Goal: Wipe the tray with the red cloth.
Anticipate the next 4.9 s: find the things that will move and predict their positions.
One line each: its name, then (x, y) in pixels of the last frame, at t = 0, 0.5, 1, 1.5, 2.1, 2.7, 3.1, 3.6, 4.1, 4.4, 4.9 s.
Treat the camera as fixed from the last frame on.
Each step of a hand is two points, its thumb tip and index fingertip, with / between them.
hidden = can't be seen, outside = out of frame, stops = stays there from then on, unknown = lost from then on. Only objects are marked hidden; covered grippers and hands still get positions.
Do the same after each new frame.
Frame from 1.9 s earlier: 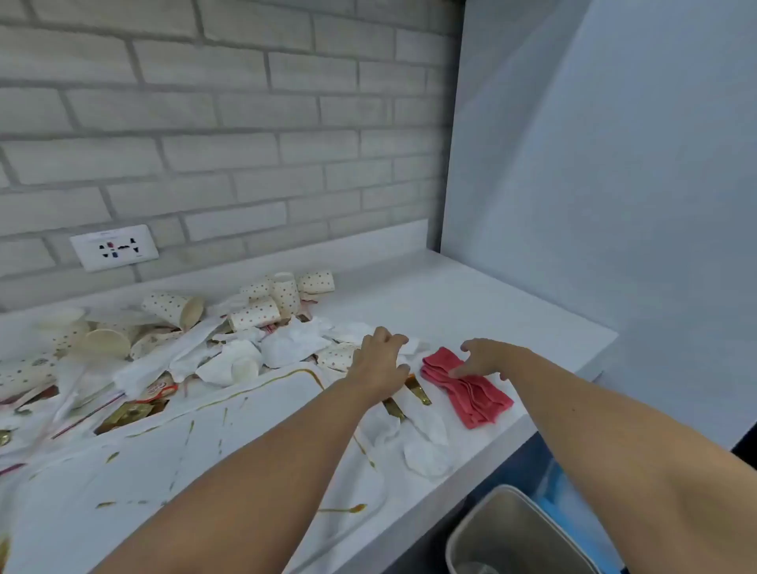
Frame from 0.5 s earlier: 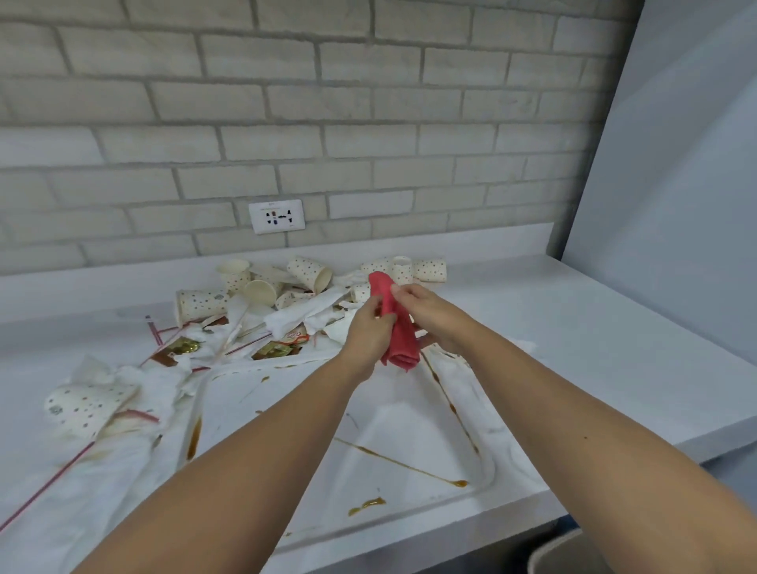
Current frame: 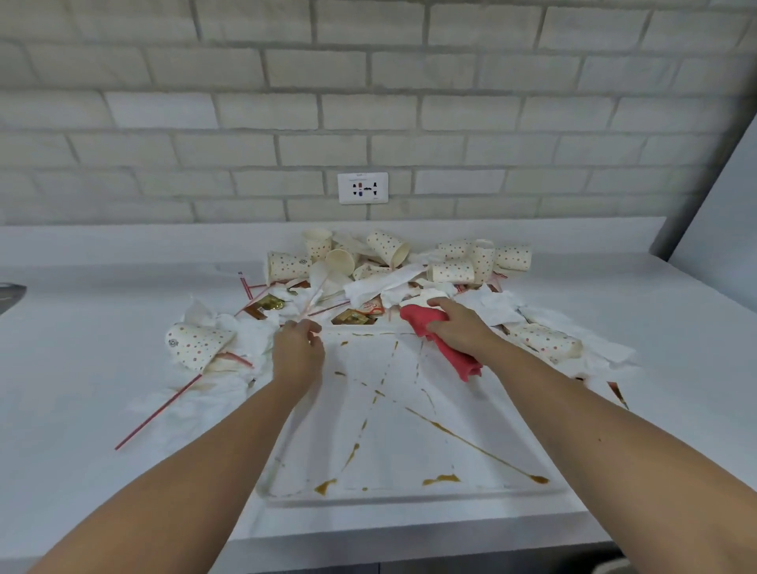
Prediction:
red cloth: (440, 338) (423, 366) (364, 360) (360, 354) (363, 332) (325, 340) (345, 341) (295, 344) (300, 353) (313, 382) (299, 407)
white plastic tray: (405, 408) (393, 405) (390, 403) (391, 402) (392, 397) (393, 396) (390, 402) stops
left hand: (309, 340)/(316, 331) (280, 349)/(284, 362) (280, 347)/(294, 346) (278, 347)/(287, 335) (278, 346)/(286, 335) (277, 345)/(290, 336) (277, 346)/(294, 344) (276, 345)/(294, 342) (276, 348)/(295, 343) (277, 349)/(295, 348) (279, 350)/(289, 336)
right hand: (431, 324)/(426, 300) (419, 358)/(407, 344) (369, 364)/(354, 352) (357, 359)/(356, 350) (365, 340)/(370, 336) (330, 346)/(331, 342) (344, 339)/(349, 344) (301, 347)/(294, 347) (297, 354)/(286, 350) (312, 379)/(293, 377) (303, 403)/(282, 404)

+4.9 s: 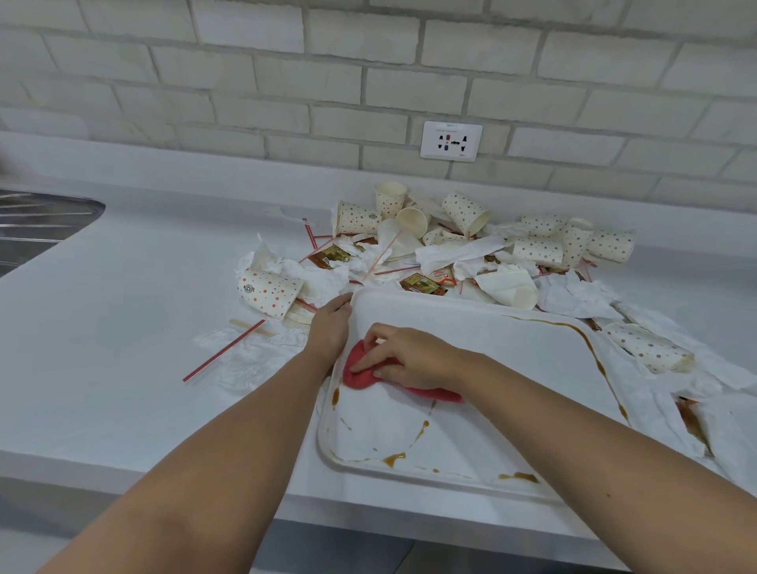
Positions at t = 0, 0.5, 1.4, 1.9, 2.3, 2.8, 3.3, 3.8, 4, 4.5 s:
red cloth: (369, 372) (363, 355) (382, 368) (402, 398) (351, 436) (354, 428) (433, 421) (377, 381) (385, 365) (379, 365)
right hand: (373, 368)/(350, 365) (358, 353)/(347, 348) (378, 364)/(360, 359) (400, 401)/(378, 393) (350, 437)/(326, 420) (353, 431)/(328, 415) (429, 433)/(403, 414) (375, 389)/(372, 372) (387, 357)/(384, 352) (381, 321)/(377, 309)

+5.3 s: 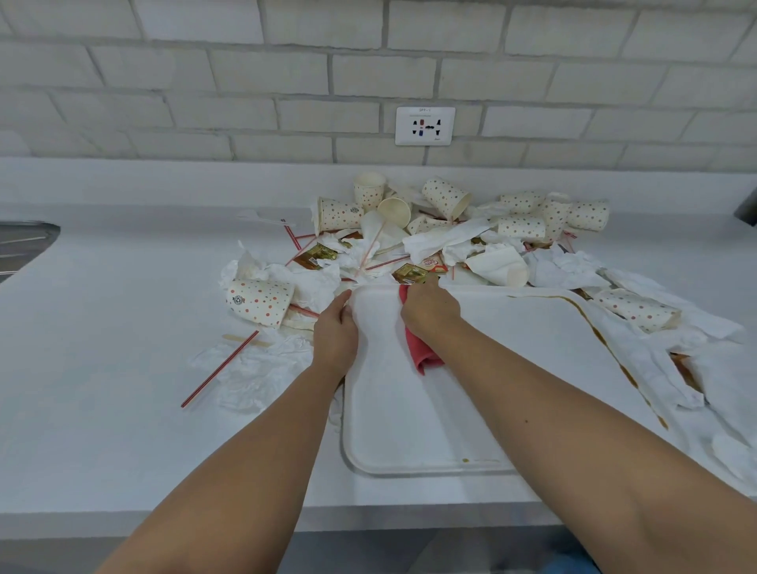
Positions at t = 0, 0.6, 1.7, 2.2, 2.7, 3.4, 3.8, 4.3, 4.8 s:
red cloth: (415, 338) (451, 334) (477, 343) (526, 342) (547, 337) (553, 333) (556, 356) (557, 341) (526, 361)
white plastic tray: (485, 373) (475, 376) (467, 382) (459, 377) stops
left hand: (343, 308)/(347, 289) (373, 288)/(368, 268) (479, 319)/(490, 302) (530, 313)/(536, 299) (556, 305)/(560, 293) (560, 308)/(578, 295) (572, 336)/(609, 332) (571, 311)/(582, 304) (562, 335)/(563, 323)
right hand: (419, 306)/(417, 294) (530, 299)/(515, 289) (612, 332)/(600, 345) (613, 333)/(602, 344) (611, 332)/(605, 349) (617, 334)/(596, 337) (614, 338)/(597, 325) stops

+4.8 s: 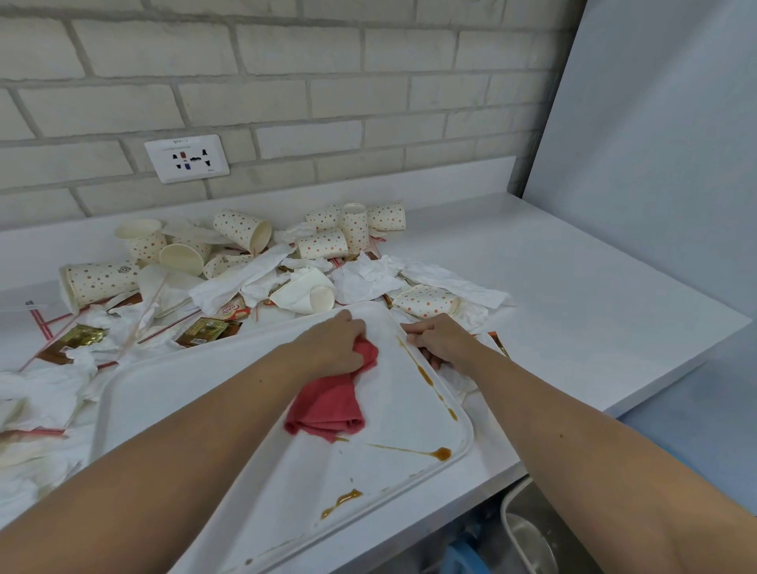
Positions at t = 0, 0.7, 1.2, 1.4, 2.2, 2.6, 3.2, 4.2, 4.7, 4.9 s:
red cloth: (332, 393) (336, 358) (362, 325) (371, 325) (377, 335) (396, 377) (400, 369) (420, 408) (390, 437) (420, 418)
left hand: (359, 355)/(363, 339) (332, 360)/(321, 331) (368, 324)/(369, 313) (386, 323)/(382, 319) (392, 339)/(394, 328) (409, 388)/(421, 364) (412, 376)/(422, 353) (435, 418)/(454, 393) (391, 445)/(431, 437) (428, 420)/(457, 405)
right hand: (411, 341)/(400, 328) (411, 338)/(397, 327) (409, 336)/(394, 330) (411, 337)/(394, 332) (411, 338)/(394, 337) (411, 339)/(392, 333) (412, 343)/(391, 339) (428, 363)/(400, 345) stops

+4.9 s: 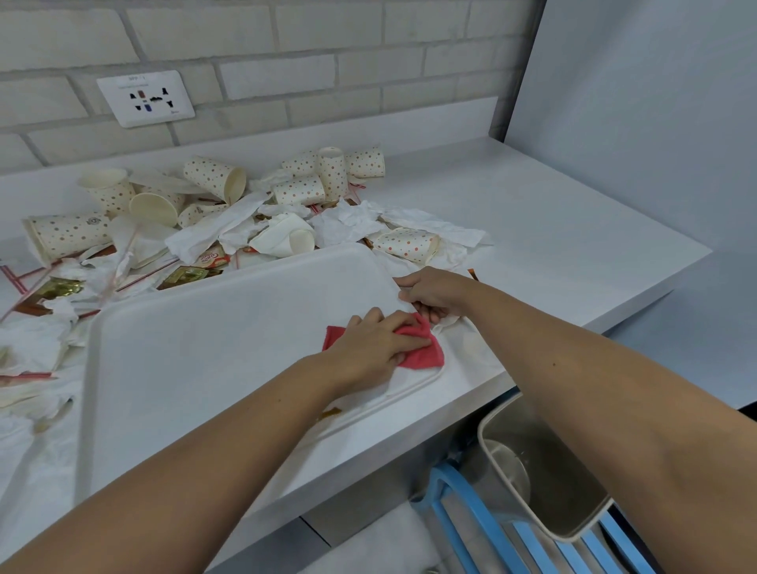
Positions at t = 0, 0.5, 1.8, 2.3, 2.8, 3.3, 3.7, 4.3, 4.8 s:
red cloth: (400, 346) (375, 366) (345, 368) (267, 396) (237, 394) (344, 337) (335, 362) (128, 450) (132, 452)
white plastic tray: (261, 357) (266, 358) (266, 350) (260, 342) (261, 339) (256, 341) (253, 334) (254, 328) (255, 321)
left hand: (407, 346)/(435, 333) (369, 373)/(414, 355) (74, 371)/(75, 354) (68, 360)/(68, 336) (64, 355)/(62, 330) (58, 339)/(76, 338) (27, 324)/(52, 321) (21, 328)/(48, 323) (27, 321)/(60, 314)
right hand: (404, 297)/(383, 286) (401, 296)/(386, 287) (375, 396)/(335, 350) (301, 430)/(265, 377) (236, 433)/(248, 366) (365, 363)/(347, 327) (356, 398)/(336, 364) (158, 483)/(119, 444) (196, 505)/(153, 482)

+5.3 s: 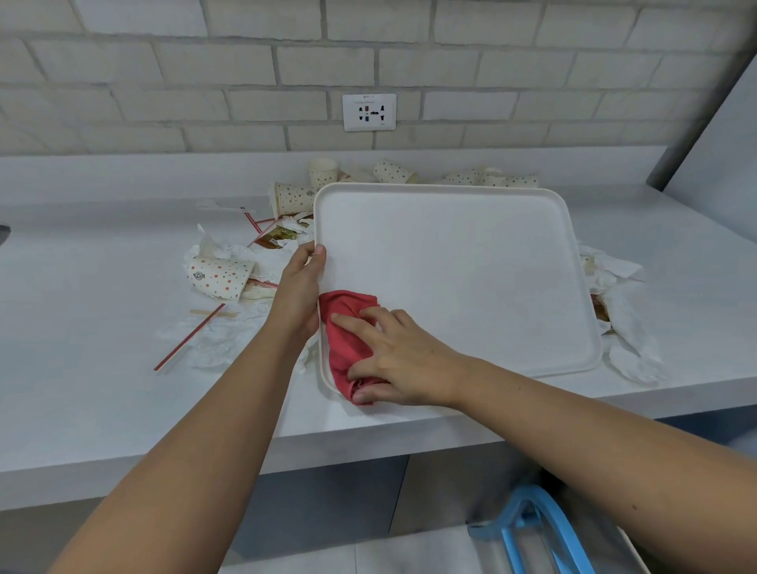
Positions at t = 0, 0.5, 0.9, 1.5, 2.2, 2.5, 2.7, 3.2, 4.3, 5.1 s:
red cloth: (350, 343) (344, 312) (343, 244) (372, 194) (549, 220) (568, 241) (574, 293) (597, 391) (509, 308) (702, 209)
white plastic tray: (452, 282) (451, 275) (455, 272) (470, 264) (459, 259) (460, 261) (456, 262) (452, 256) (493, 196) (594, 156)
left hand: (322, 247)/(335, 249) (322, 234)/(346, 239) (313, 222)/(353, 229) (358, 208)/(370, 201) (355, 200)/(364, 191) (355, 198)/(363, 191) (355, 202)/(366, 196) (342, 193)/(357, 191) (393, 150)/(404, 159) (515, 118)/(520, 119)
right hand: (351, 391)/(348, 376) (338, 339)/(335, 343) (339, 262)/(336, 265) (375, 199)/(361, 162) (554, 212)/(550, 189) (564, 220)/(577, 200) (569, 266)/(576, 250) (574, 332)/(582, 353) (505, 284)/(488, 242) (694, 216)/(715, 192)

